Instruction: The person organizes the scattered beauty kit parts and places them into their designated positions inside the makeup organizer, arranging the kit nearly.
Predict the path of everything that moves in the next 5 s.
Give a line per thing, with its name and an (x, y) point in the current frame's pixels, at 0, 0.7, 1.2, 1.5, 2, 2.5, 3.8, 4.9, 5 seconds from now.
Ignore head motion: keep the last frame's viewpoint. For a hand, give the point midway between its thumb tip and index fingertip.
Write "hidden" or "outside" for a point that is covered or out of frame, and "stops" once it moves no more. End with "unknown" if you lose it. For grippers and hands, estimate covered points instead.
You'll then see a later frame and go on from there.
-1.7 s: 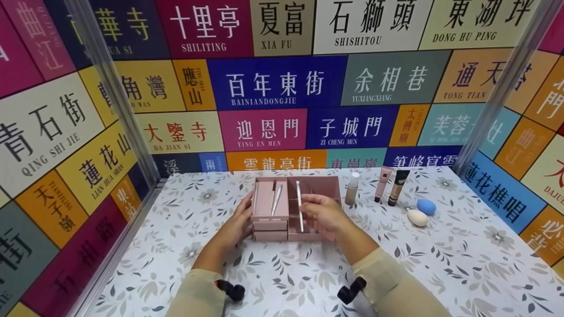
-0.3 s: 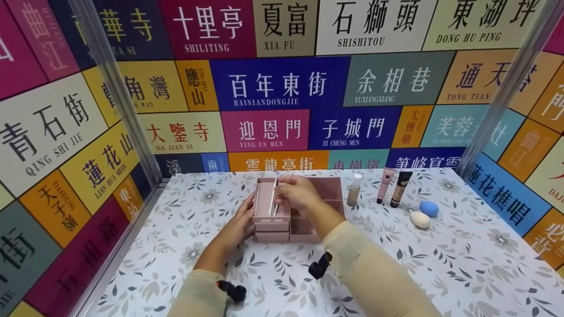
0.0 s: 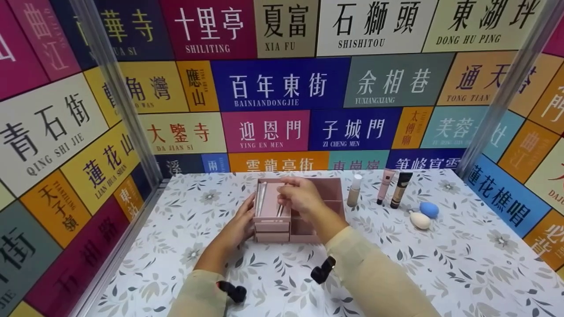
cream makeup sponge: (420, 221) (420, 221) (420, 221) (420, 221) hidden hidden (417, 220) (400, 214) (396, 214)
right hand: (284, 180) (305, 186) (331, 191) (356, 192) (389, 195) (416, 194) (428, 211) (406, 205) (402, 205)

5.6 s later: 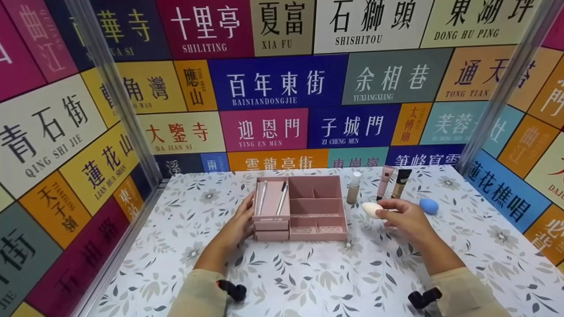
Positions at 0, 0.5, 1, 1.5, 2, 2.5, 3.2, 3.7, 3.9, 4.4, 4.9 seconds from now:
cream makeup sponge: (373, 210) (345, 212) (318, 215) (311, 222) (307, 226) stops
right hand: (381, 202) (354, 206) (328, 210) (320, 216) (317, 221) (315, 223) (332, 207) (372, 197) (388, 198) (419, 191) (435, 191)

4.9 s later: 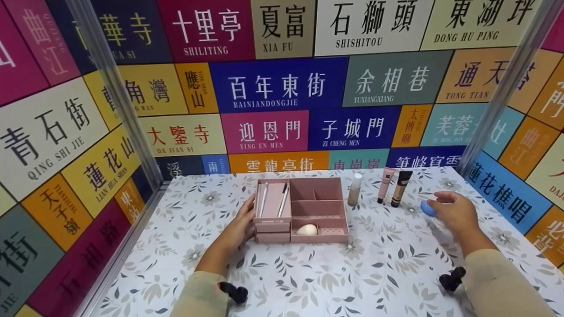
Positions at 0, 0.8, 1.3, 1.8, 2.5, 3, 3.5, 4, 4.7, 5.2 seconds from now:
blue makeup sponge: (428, 208) (432, 208) (425, 207) (412, 207) (378, 210) (351, 208) (335, 206) (334, 214) (332, 222) (335, 229)
right hand: (436, 192) (439, 202) (434, 201) (419, 199) (384, 204) (359, 202) (344, 202) (343, 209) (341, 218) (341, 220)

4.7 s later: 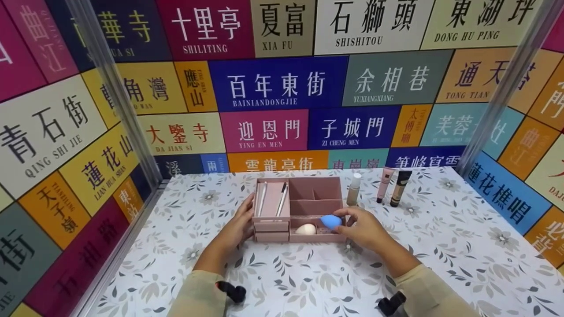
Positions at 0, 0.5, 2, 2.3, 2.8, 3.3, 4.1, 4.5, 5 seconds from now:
black and beige makeup tube: (399, 188) (399, 188) (399, 188) (399, 188) (400, 188) (399, 189) (399, 190) (384, 190) (353, 193)
right hand: (340, 217) (340, 220) (405, 176) (415, 167) (414, 169) (412, 169) (412, 171) (399, 170) (367, 171)

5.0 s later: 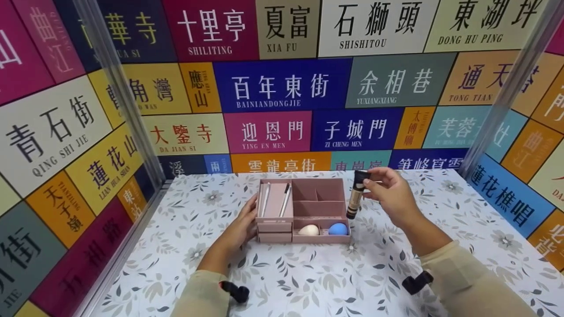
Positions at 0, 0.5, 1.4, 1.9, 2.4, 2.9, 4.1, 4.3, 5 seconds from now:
black and beige makeup tube: (356, 195) (329, 192) (300, 183) (296, 190) stops
right hand: (370, 172) (342, 171) (310, 165) (305, 175) (311, 173) (337, 174) (399, 179) (402, 177) (397, 167)

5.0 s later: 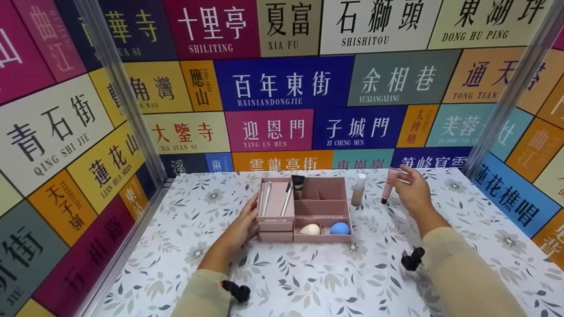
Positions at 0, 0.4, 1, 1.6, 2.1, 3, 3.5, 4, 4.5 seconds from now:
pink tube with black cap: (389, 186) (388, 186) (387, 189) (380, 189) (361, 185) (319, 180) (312, 186) stops
right hand: (400, 166) (397, 168) (397, 166) (390, 166) (370, 161) (331, 159) (320, 167) (316, 174) (316, 174)

